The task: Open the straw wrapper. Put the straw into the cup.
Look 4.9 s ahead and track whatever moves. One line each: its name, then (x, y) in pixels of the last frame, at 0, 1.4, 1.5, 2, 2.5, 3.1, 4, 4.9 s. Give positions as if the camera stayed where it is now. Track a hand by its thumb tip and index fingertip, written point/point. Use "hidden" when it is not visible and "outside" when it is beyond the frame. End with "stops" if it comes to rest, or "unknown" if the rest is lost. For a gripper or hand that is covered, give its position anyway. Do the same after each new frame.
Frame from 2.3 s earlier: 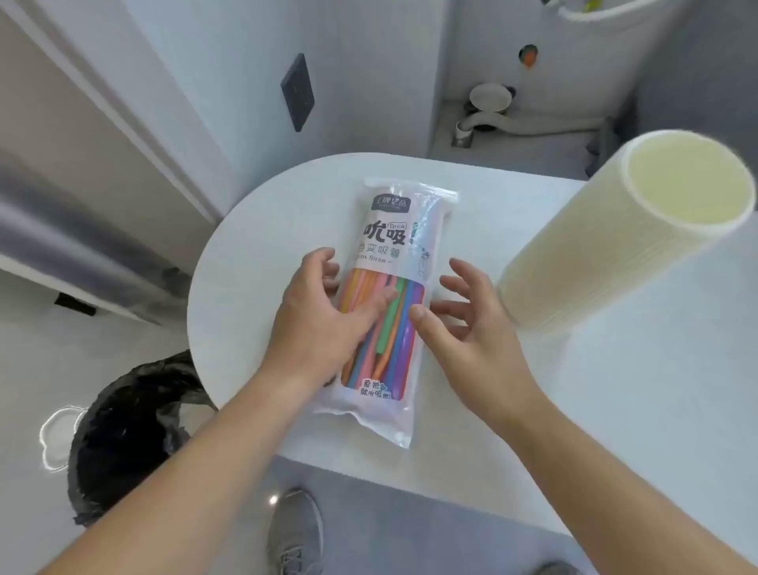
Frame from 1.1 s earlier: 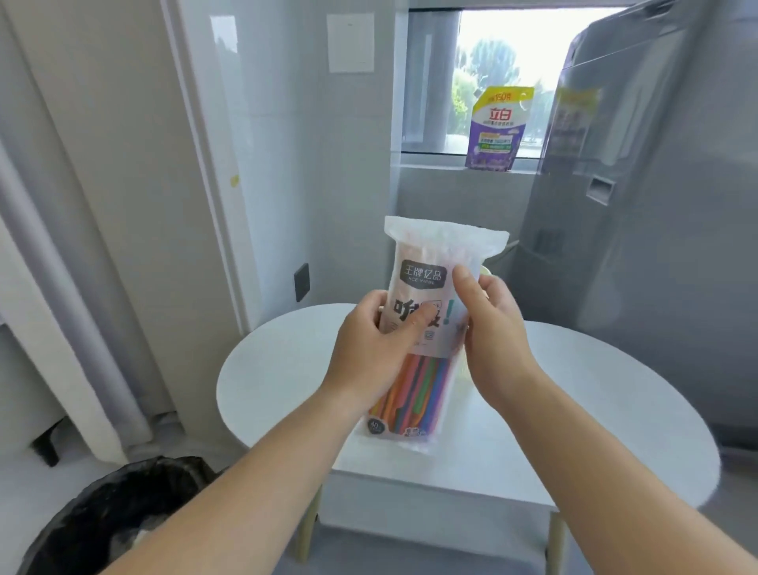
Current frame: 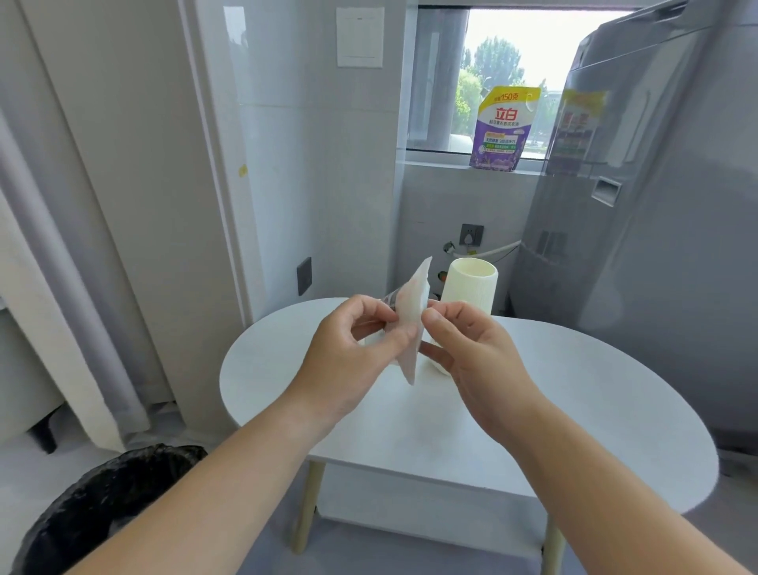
plastic bag of colorful straws: (409, 318) (402, 325) (401, 324) (400, 324) (402, 331) (407, 328) (379, 249) (325, 307)
left hand: (416, 325)/(398, 326) (410, 339)/(395, 338) (411, 338)/(398, 338) (404, 332)/(408, 338) (392, 323)/(396, 331) (362, 308)/(367, 326) (445, 294)/(429, 271) (382, 301)/(384, 296)
right hand: (424, 315)/(417, 325) (413, 331)/(401, 342) (413, 329)/(402, 346) (407, 329)/(402, 346) (411, 325)/(420, 337) (452, 316)/(439, 295) (484, 342)/(445, 329) (455, 329)/(453, 330)

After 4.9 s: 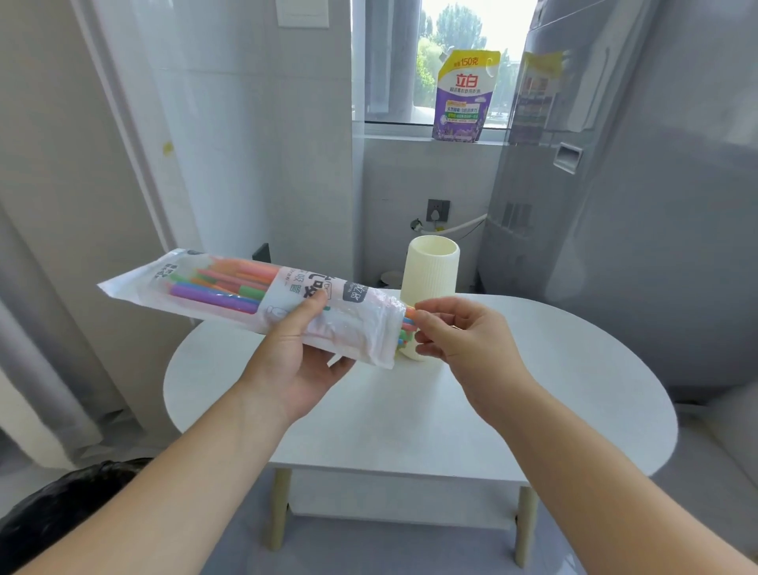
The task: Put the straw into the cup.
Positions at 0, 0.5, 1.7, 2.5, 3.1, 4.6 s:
plastic bag of colorful straws: (267, 302) (266, 305) (256, 310) (232, 313) (214, 317) (283, 313)
bunch of yellow, orange and pink straws: (410, 315) (418, 312) (424, 283) (443, 267) (483, 241) (481, 205)
left hand: (332, 291)/(335, 284) (334, 291)/(333, 284) (313, 284)/(313, 278) (289, 280)/(293, 275) (269, 277)/(276, 277) (343, 293)/(340, 289)
right hand: (414, 316)/(412, 317) (426, 312)/(423, 312) (443, 270)/(435, 275) (482, 249)/(463, 254) (538, 218)/(524, 230) (481, 179)/(483, 199)

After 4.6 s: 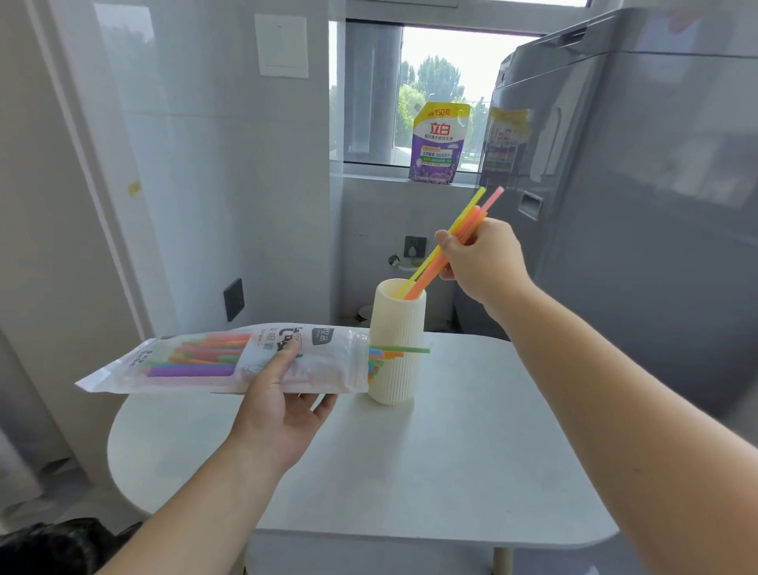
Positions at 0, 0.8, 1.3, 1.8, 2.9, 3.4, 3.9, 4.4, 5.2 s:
plastic bag of colorful straws: (240, 360) (231, 359) (231, 358) (214, 361) (229, 367) (215, 373) (195, 373) (210, 373) (238, 368)
bunch of yellow, orange and pink straws: (441, 255) (400, 284) stops
bunch of green, orange and yellow straws: hidden (385, 354) (390, 354) (394, 347) (400, 320) (422, 302) (458, 296) (508, 275) (438, 251)
left hand: (305, 339)/(303, 334) (301, 334)/(302, 328) (303, 335)/(303, 325) (289, 335)/(286, 327) (285, 336)/(297, 330) (268, 333)/(283, 333) (256, 332)/(268, 332) (270, 333)/(279, 331) (297, 340)/(298, 333)
right hand: (442, 229)/(445, 247) (395, 327)/(394, 339) (397, 352)/(395, 354) (420, 342)/(421, 344) (414, 301)/(401, 311) (449, 277)/(434, 292) (498, 270)/(482, 285) (549, 248)/(535, 262) (439, 213)/(441, 230)

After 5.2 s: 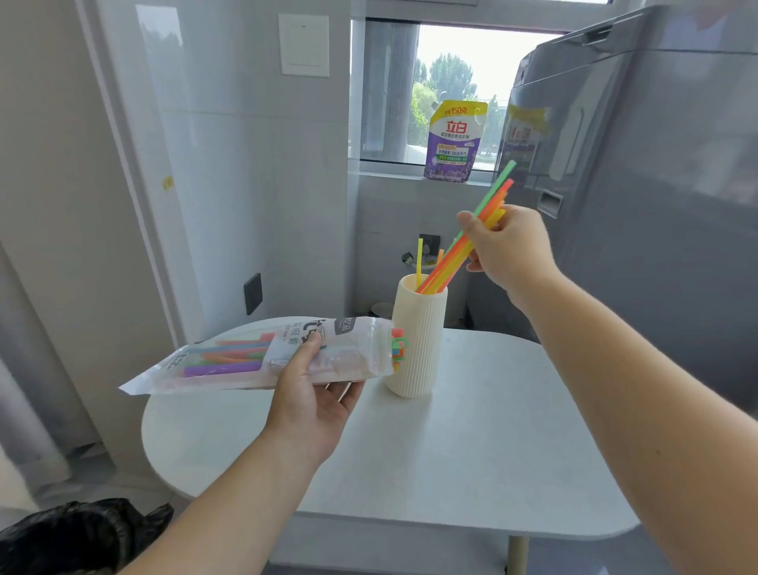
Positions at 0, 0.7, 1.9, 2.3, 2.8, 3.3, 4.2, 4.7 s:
plastic bag of colorful straws: (270, 356) (268, 354) (255, 344) (249, 348) (253, 347) (260, 350) (258, 358) (244, 361)
bunch of green, orange and yellow straws: (462, 247) (432, 278) stops
bunch of pink, green and red straws: hidden hidden (415, 342) (417, 343) (414, 339) (423, 330) (429, 301) (470, 289)
left hand: (327, 330)/(326, 324) (327, 328)/(329, 324) (326, 325)/(327, 315) (320, 326)/(318, 319) (321, 325)/(322, 317) (326, 329)/(327, 320) (309, 330)/(323, 329) (300, 331)/(312, 328)
right hand: (466, 209)/(466, 226) (444, 278)/(442, 287) (428, 342)/(426, 341) (438, 323)/(434, 332) (409, 325)/(389, 345) (435, 317)/(426, 322) (458, 282)/(446, 288) (521, 261)/(507, 272)

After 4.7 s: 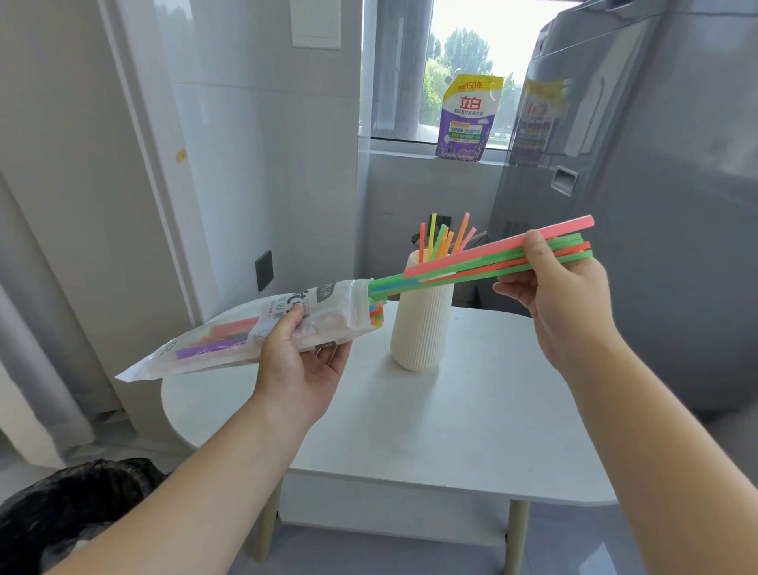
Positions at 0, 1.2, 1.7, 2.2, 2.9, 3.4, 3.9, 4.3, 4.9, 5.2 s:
plastic bag of colorful straws: (257, 328) (271, 329) (273, 326) (274, 327) (275, 326) (273, 310) (270, 300) (267, 311) (265, 319) (262, 319)
bunch of pink, green and red straws: (480, 261) (545, 219) (527, 200) (467, 212) (445, 245) (450, 250) stops
left hand: (311, 300)/(322, 299) (323, 304)/(331, 302) (328, 303)/(333, 301) (327, 304)/(330, 300) (330, 304)/(332, 300) (340, 298)/(344, 290) (345, 303)/(347, 290) (339, 303)/(338, 293) (336, 303)/(337, 296) (332, 304)/(334, 299)
right hand: (531, 231)/(517, 243) (599, 180)/(583, 197) (562, 156)/(553, 178) (478, 171)/(484, 192) (444, 208)/(458, 209) (458, 299)/(436, 326) (417, 338)/(410, 341) (434, 335)/(428, 333) (444, 324)/(438, 324) (446, 325)/(444, 324)

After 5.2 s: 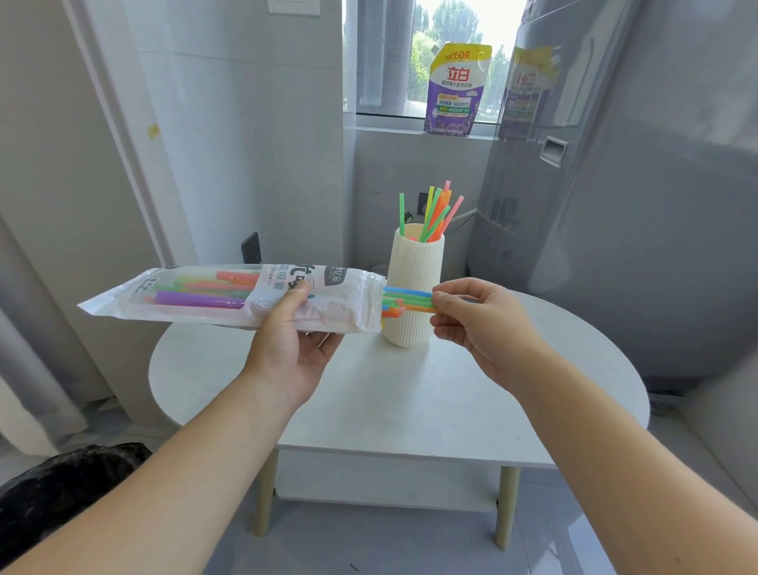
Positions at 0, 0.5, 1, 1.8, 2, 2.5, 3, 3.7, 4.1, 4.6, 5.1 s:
plastic bag of colorful straws: (245, 298) (244, 301) (247, 298) (259, 302) (260, 303) (252, 307) (230, 313) (239, 312) (254, 309) (258, 307) (261, 304)
bunch of green, blue and orange straws: (409, 300) (408, 289) (412, 289) (423, 280) (425, 275) (440, 250) (466, 232) (550, 182) (508, 159) (445, 164) (428, 195)
left hand: (317, 280)/(318, 275) (308, 279)/(309, 274) (316, 280)/(318, 272) (327, 283)/(330, 279) (325, 284)/(330, 279) (310, 280)/(317, 277) (288, 281)/(294, 280) (300, 284)/(303, 281) (316, 285)/(316, 281) stops
right hand: (434, 298)/(431, 297) (430, 282)/(422, 291) (432, 277)/(422, 284) (429, 270)/(415, 275) (428, 267)/(421, 273) (461, 233)/(453, 251) (506, 201)/(499, 220) (599, 139)/(587, 160) (531, 110)/(525, 129) (448, 104)/(456, 125) (416, 169)/(432, 177)

